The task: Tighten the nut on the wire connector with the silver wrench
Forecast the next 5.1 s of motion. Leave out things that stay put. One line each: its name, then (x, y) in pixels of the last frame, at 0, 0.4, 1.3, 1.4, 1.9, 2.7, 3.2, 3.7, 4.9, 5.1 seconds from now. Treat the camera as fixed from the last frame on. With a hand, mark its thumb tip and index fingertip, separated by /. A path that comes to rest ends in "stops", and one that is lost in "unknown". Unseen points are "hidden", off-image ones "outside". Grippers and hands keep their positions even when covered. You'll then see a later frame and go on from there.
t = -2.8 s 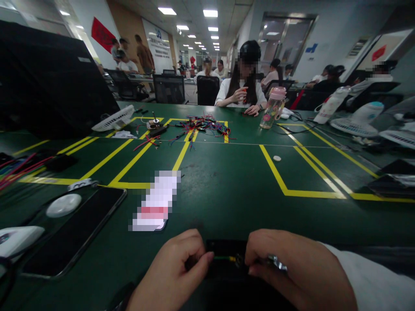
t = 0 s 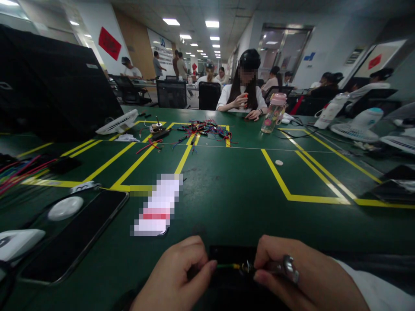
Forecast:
silver wrench: (282, 269) (277, 267) (284, 267) (282, 268) (278, 271) (288, 253) (279, 272) (281, 273) (281, 271) (279, 270)
right hand: (260, 268)/(263, 278) (259, 270)/(261, 281) (262, 268)/(266, 274) (261, 268)/(265, 274) (260, 271)/(261, 283) (266, 257)/(267, 269) (258, 265)/(257, 276) (264, 277)/(261, 289) (261, 274)/(258, 286) (260, 272)/(259, 288)

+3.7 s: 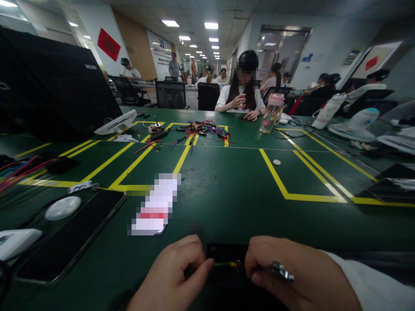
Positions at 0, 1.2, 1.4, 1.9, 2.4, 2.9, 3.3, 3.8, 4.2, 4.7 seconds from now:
silver wrench: (276, 270) (276, 268) (275, 266) (287, 248) (282, 268) (276, 265) stops
right hand: (260, 273)/(256, 285) (256, 271)/(254, 283) (255, 268)/(255, 284) (246, 260)/(249, 269) (258, 270)/(256, 278) (254, 269)/(253, 279) (255, 270)/(253, 279) stops

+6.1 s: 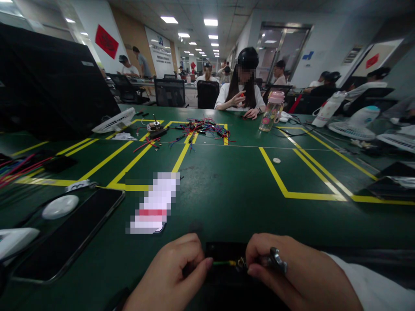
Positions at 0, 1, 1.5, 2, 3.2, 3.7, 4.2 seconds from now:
silver wrench: (272, 259) (273, 256) (274, 254) (276, 254) (283, 252) (274, 255) (269, 254)
right hand: (254, 263)/(251, 270) (256, 265)/(253, 276) (256, 265)/(252, 273) (258, 266)/(253, 273) (263, 254)/(263, 262) (258, 257)/(257, 264) (256, 262)/(257, 266)

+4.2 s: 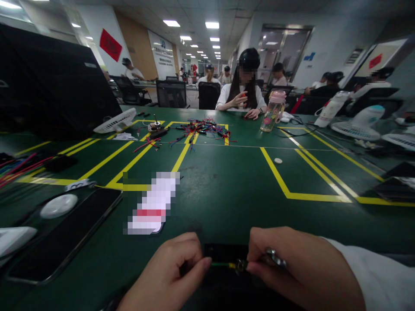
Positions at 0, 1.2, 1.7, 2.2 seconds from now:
silver wrench: (270, 257) (275, 267) (269, 254) (271, 254)

